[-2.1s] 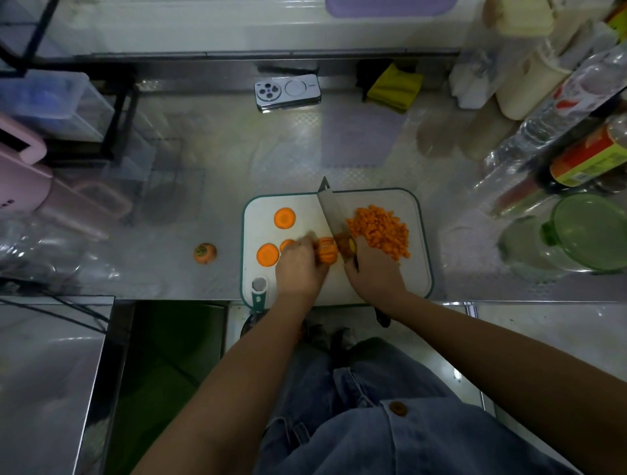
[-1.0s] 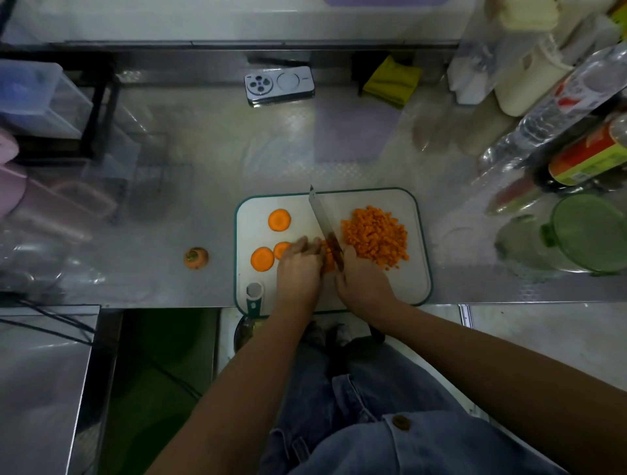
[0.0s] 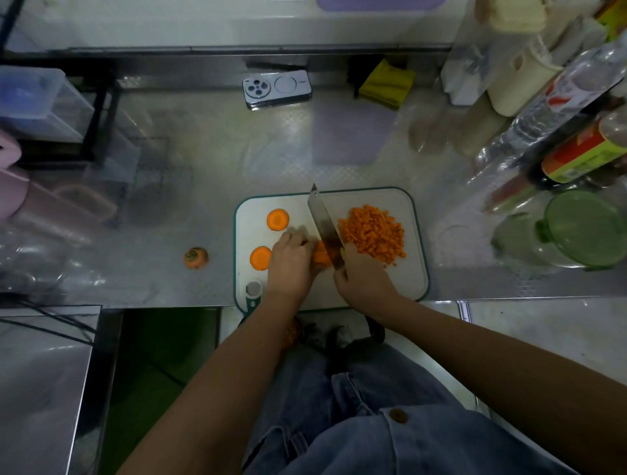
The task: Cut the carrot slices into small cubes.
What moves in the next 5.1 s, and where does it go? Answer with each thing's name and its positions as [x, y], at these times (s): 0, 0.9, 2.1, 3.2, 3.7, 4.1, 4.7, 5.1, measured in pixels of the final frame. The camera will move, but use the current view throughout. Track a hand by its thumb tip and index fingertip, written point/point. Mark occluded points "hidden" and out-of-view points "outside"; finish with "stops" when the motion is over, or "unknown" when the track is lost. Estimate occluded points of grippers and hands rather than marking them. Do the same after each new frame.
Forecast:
cleaver with black handle: [330, 235] [331, 227] [320, 234] [316, 235] [319, 236] [316, 239] [321, 230] [316, 242]
left hand: [321, 266]/[312, 248] [320, 262]/[312, 239] [309, 254]/[314, 255] [308, 262]/[316, 262] [310, 265]/[305, 263] [300, 262]/[305, 262] [305, 261]/[299, 262] [305, 255]/[305, 259]
right hand: [339, 265]/[339, 255] [340, 255]/[342, 241] [330, 265]/[335, 243] [325, 265]/[326, 250] [330, 265]/[329, 242] [327, 272]/[327, 259] [332, 256]/[333, 233] [327, 269]/[327, 253]

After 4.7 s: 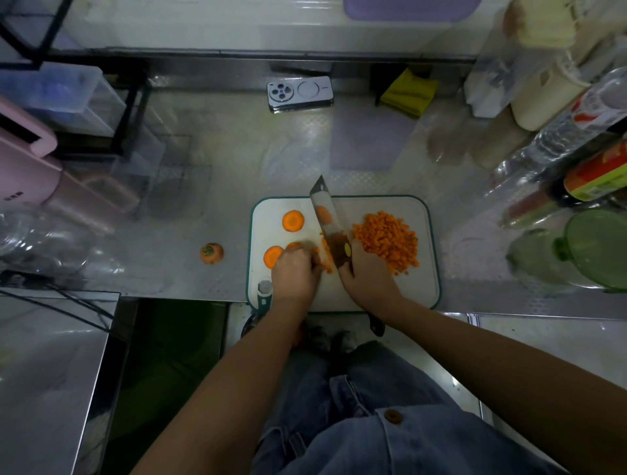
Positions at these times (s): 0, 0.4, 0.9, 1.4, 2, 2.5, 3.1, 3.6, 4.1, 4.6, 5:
cleaver with black handle: [335, 233] [329, 245] [329, 239] [389, 215] [398, 218] [399, 216] [395, 217] [364, 242] [334, 265] [339, 258] [368, 246]
bunch of carrot strips: [325, 257] [324, 260] [324, 258] [345, 246] [366, 239] [364, 238] [344, 218] hidden hidden hidden hidden
left hand: [318, 263]/[311, 263] [317, 258]/[317, 261] [318, 259]/[312, 260] [339, 250]/[332, 244] [347, 246]/[351, 236] [352, 241]/[349, 232] [342, 214]/[336, 218] [288, 227]/[303, 242] [276, 246]/[291, 260] [295, 241]/[304, 253] [319, 246]/[315, 258]
right hand: [345, 260]/[346, 237] [339, 273]/[340, 256] [338, 265]/[339, 253] [386, 238]/[387, 245] [399, 241]/[396, 239] [404, 241]/[401, 240] [397, 237]/[393, 224] [371, 268]/[368, 263] [342, 289]/[340, 251] [346, 281]/[348, 272] [376, 273]/[377, 274]

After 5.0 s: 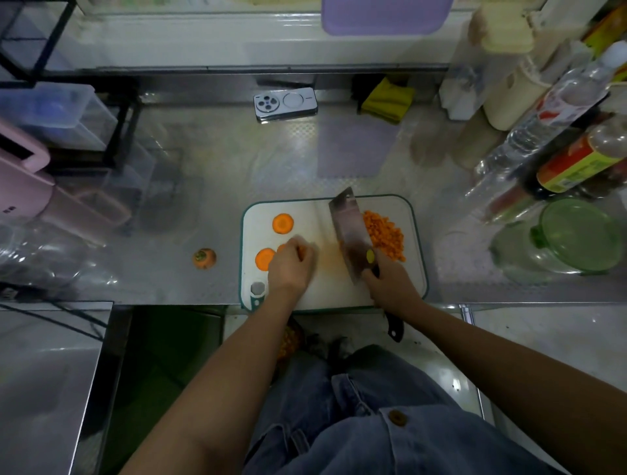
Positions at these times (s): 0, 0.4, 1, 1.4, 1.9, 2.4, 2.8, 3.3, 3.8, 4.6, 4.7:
cleaver with black handle: [356, 243] [363, 239] [352, 238] [353, 235] [352, 233] [367, 231] [391, 224] [358, 228] [337, 243] [331, 243] [328, 241]
left hand: [309, 245]/[305, 257] [310, 253]/[315, 235] [309, 256]/[308, 252] [310, 247]/[308, 235] [316, 241]/[314, 237] [341, 225]/[351, 226] [349, 221]/[355, 212] [349, 204]/[356, 224] [315, 226]/[323, 236] [309, 228]/[320, 240] [308, 228]/[318, 239]
right hand: [365, 268]/[366, 270] [369, 264]/[369, 262] [362, 263]/[363, 262] [362, 261]/[362, 260] [363, 260]/[359, 252] [374, 254]/[367, 244] [395, 248]/[391, 241] [373, 262]/[374, 247] [368, 245]/[362, 225] [356, 245]/[346, 225] [350, 247]/[340, 228]

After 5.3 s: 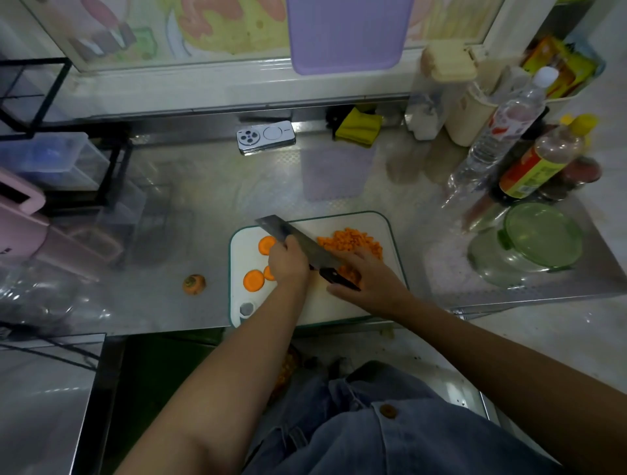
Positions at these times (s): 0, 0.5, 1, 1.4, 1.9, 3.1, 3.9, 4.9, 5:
cleaver with black handle: [312, 252] [367, 229] [357, 240] [327, 259] [322, 258] [317, 254] [312, 255] stops
bunch of carrot strips: [292, 267] [292, 267] [304, 264] [299, 265] [301, 264] stops
left hand: [287, 238]/[299, 252] [343, 235]/[345, 224] [294, 264]/[289, 250] [282, 272]/[281, 264] [290, 262]/[285, 264] [295, 277]/[294, 276] [301, 274]/[300, 274] stops
right hand: [330, 282]/[331, 250] [374, 255]/[376, 262] [366, 260]/[363, 263] [336, 280]/[345, 285] [334, 284]/[340, 285] [325, 279]/[325, 256] [321, 276]/[323, 260] [323, 272]/[323, 249] [321, 273]/[321, 254]

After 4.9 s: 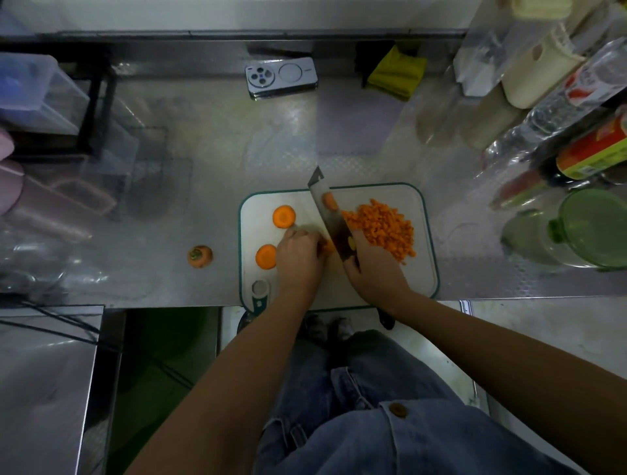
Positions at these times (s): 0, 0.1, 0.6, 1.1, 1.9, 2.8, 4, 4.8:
cleaver with black handle: [337, 225] [336, 228] [337, 222] [334, 232] [333, 237] [332, 236] [355, 230] [336, 232]
round carrot slice: [266, 257] [266, 257] [266, 257] [266, 257] [266, 257] [266, 257] [273, 253] [275, 232]
left hand: [320, 249]/[320, 247] [321, 248]/[319, 248] [325, 247]/[321, 244] [322, 251]/[320, 249] [322, 248]/[320, 244] [315, 246]/[316, 249] [274, 258]/[262, 247] [273, 234]/[268, 232]
right hand: [348, 255]/[348, 228] [346, 256]/[345, 233] [345, 251]/[346, 229] [345, 261]/[344, 238] [344, 265]/[343, 243] [340, 263]/[341, 241] [356, 250]/[359, 248] [342, 257]/[345, 244]

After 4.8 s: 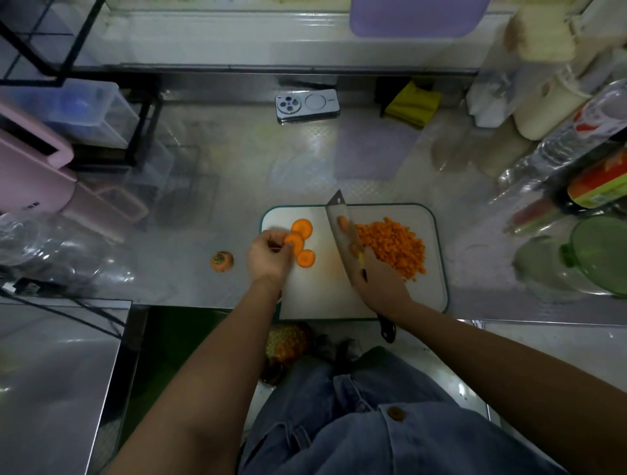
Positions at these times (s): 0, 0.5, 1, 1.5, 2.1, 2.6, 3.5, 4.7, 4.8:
cleaver with black handle: [350, 245] [349, 244] [348, 241] [348, 243] [346, 241] [348, 245] [350, 262] [335, 248] [335, 249]
round carrot slice: [293, 242] [302, 228] [297, 237] [294, 237] [297, 239] [325, 251] [330, 263] stops
round carrot slice: [302, 228] hidden hidden hidden [297, 241] [325, 253] [330, 265] stops
small round carrot slice: [306, 259] [306, 259] [306, 259] [306, 257] [296, 237] [325, 250] [330, 262] stops
left hand: [291, 244]/[286, 241] [297, 224]/[295, 214] [294, 237]/[287, 234] [306, 257]/[297, 239] [297, 244]/[286, 226] [328, 259]/[322, 237] [328, 260]/[320, 261] stops
right hand: [355, 269]/[358, 257] [358, 267]/[361, 251] [359, 267]/[362, 256] [356, 267]/[360, 250] [353, 262]/[356, 253] [356, 268]/[359, 255] [360, 291]/[358, 257] [345, 277]/[345, 261] [348, 276]/[347, 260]

